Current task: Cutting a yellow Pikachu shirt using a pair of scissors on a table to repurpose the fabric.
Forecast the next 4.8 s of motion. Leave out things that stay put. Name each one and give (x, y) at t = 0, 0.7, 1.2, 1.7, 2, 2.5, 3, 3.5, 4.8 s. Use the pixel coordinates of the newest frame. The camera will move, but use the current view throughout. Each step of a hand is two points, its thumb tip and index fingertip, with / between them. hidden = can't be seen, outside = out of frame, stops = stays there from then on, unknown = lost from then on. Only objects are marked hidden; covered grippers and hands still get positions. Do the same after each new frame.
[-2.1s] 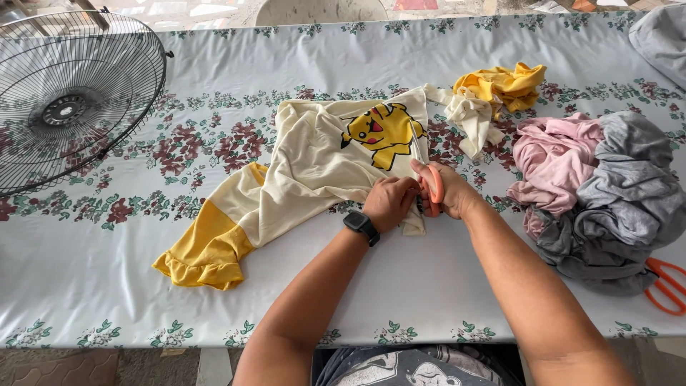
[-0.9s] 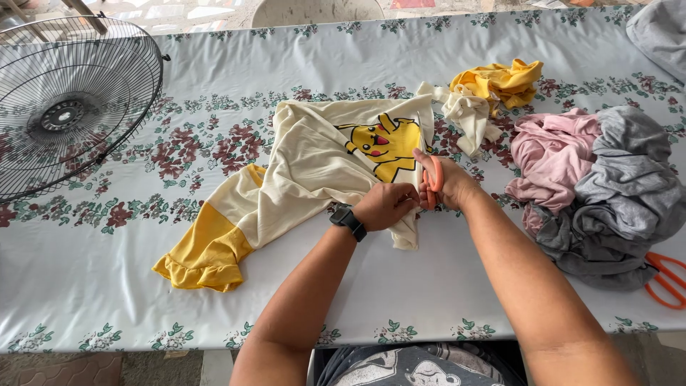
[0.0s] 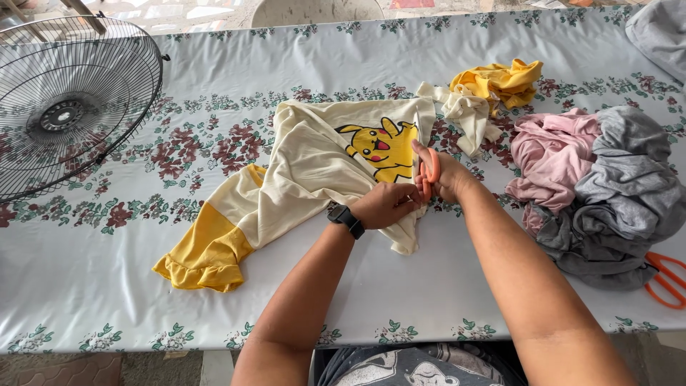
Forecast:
orange-handled scissors: (430, 163) (424, 146) (422, 140) (420, 134) (420, 123) (415, 123) (415, 117) stops
left hand: (415, 206)/(417, 207) (414, 211)/(413, 212) (416, 212)/(412, 213) (412, 213)/(410, 215) (412, 213)/(409, 216) (411, 211)/(408, 215) (408, 211)/(406, 212) (391, 175)/(395, 171) (373, 111)/(374, 104)
right hand: (414, 139)/(418, 154) (408, 125)/(415, 151) (407, 122)/(414, 148) (407, 122)/(415, 143) (405, 108)/(414, 130) (403, 113)/(411, 133) (402, 109)/(410, 125) (416, 128)/(423, 124) (401, 136)/(412, 118)

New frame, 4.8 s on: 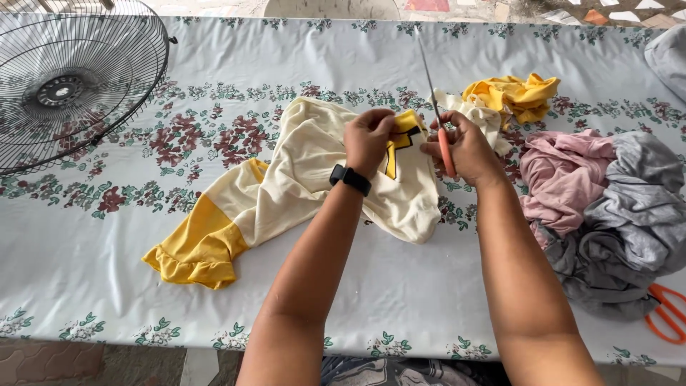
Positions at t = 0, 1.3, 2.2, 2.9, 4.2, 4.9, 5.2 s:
orange-handled scissors: (441, 129) (464, 107) (453, 81) (435, 147) (450, 155) (450, 193) (428, 242)
bunch of cream fabric strips: (481, 118) (466, 116) (487, 133) stops
left hand: (392, 118)/(393, 111) (407, 218)/(406, 210) (421, 226)/(448, 201) (377, 147)/(372, 131) (420, 232)/(416, 222) (417, 218)/(416, 203) (408, 175)/(405, 172)
right hand: (420, 148)/(432, 130) (462, 118)/(466, 111) (436, 95)/(454, 83) (438, 165)/(443, 152) (435, 172)/(455, 154) (439, 197)/(444, 200) (419, 240)/(414, 258)

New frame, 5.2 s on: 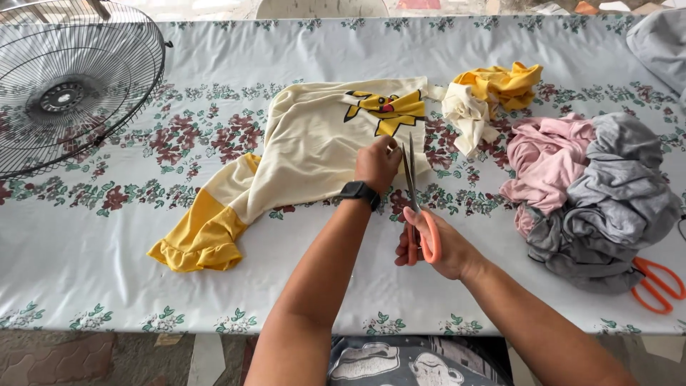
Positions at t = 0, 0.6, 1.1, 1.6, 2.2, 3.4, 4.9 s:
orange-handled scissors: (415, 206) (422, 198) (425, 193) (425, 195) (428, 202) stops
left hand: (396, 150)/(394, 149) (410, 158)/(415, 155) (416, 163)/(423, 158) (410, 161)/(415, 157) (417, 168)/(422, 162) (424, 179)/(430, 176) (412, 171)/(417, 176)
right hand: (406, 204)/(403, 223) (415, 189)/(410, 221) (411, 190)/(415, 210) (411, 196)/(418, 213) (415, 197)/(420, 219) (423, 197)/(422, 219) (416, 192)/(415, 214)

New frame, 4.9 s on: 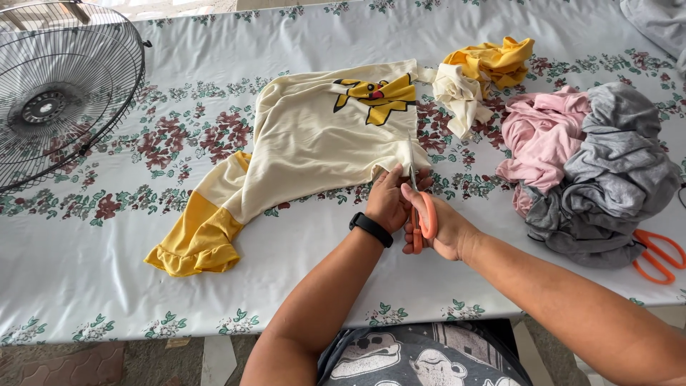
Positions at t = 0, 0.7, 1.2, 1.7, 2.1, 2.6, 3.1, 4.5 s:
orange-handled scissors: (416, 191) (416, 199) (415, 191) (417, 185) (418, 177) (418, 174) (417, 167) (407, 150)
left hand: (398, 163)/(403, 168) (400, 179)/(406, 180) (402, 186)/(402, 201) (401, 194)/(405, 204) (400, 195)/(399, 204) (399, 196)/(398, 202) (395, 199)/(408, 195) (392, 203)/(391, 208)
right hand: (402, 185)/(403, 206) (402, 198)/(408, 217) (399, 189)/(404, 202) (400, 179)/(403, 201) (401, 166)/(408, 188) (401, 162)/(409, 181) (401, 159)/(409, 178) (394, 133)/(407, 167)

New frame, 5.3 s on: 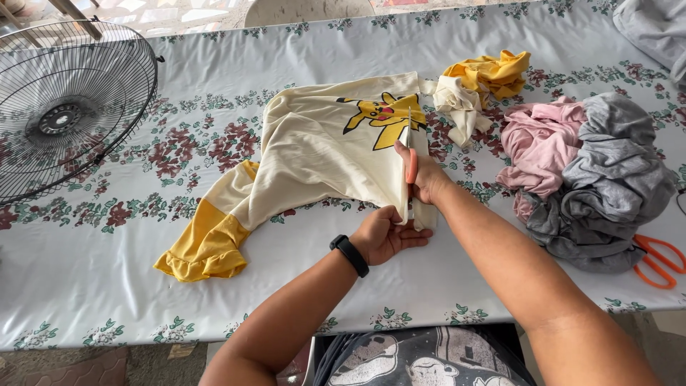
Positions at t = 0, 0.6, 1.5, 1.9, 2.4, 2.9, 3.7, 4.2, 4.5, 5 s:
cream and yellow Pikachu shirt: (315, 152) (313, 153) (315, 155) (316, 156) (317, 160) stops
orange-handled scissors: (409, 153) (408, 149) (411, 149) (411, 150) (415, 147) (414, 143) (421, 137) (418, 129) (418, 128) (421, 115)
left hand: (397, 216)/(404, 221) (408, 214)/(407, 240) (420, 218)/(418, 218) (420, 225)/(417, 224) (421, 235)/(421, 230) (422, 238)/(425, 235) (426, 245)/(427, 243) stops
right hand: (401, 141)/(399, 163) (396, 139)/(402, 166) (394, 136)/(402, 167) (397, 137)/(403, 162) (398, 134)/(404, 154) (400, 132)/(405, 156) (406, 123)/(415, 149) (406, 114)/(413, 141) (406, 116)/(415, 137) (408, 98)/(414, 129)

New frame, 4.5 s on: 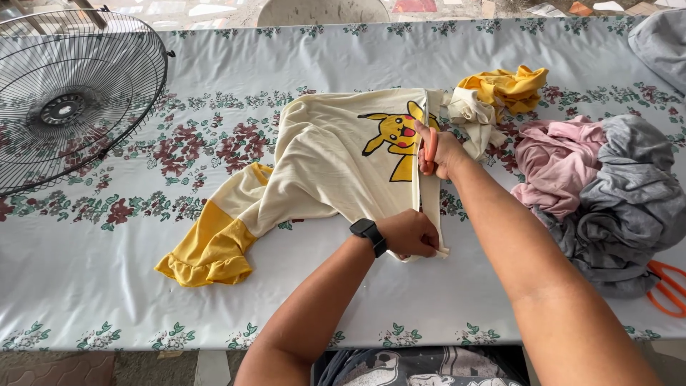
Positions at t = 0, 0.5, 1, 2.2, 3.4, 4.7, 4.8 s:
orange-handled scissors: (429, 133) (433, 120) (429, 119) (431, 112) (434, 126) (478, 69) (459, 82)
bunch of cream fabric strips: (473, 116) (473, 116) (473, 116) (473, 116) (473, 116) (463, 115) (455, 110)
left hand: (432, 253)/(432, 251) (430, 255)/(433, 252) (428, 253)/(433, 252) (421, 262)/(427, 263) (419, 263)/(425, 263) (397, 210)/(404, 196) (389, 216)/(398, 204)
right hand: (418, 120)/(425, 142) (422, 103)/(425, 134) (419, 100)/(421, 130) (409, 114)/(426, 117) (411, 132)/(429, 126) (490, 83)/(495, 71) (470, 91)/(476, 82)

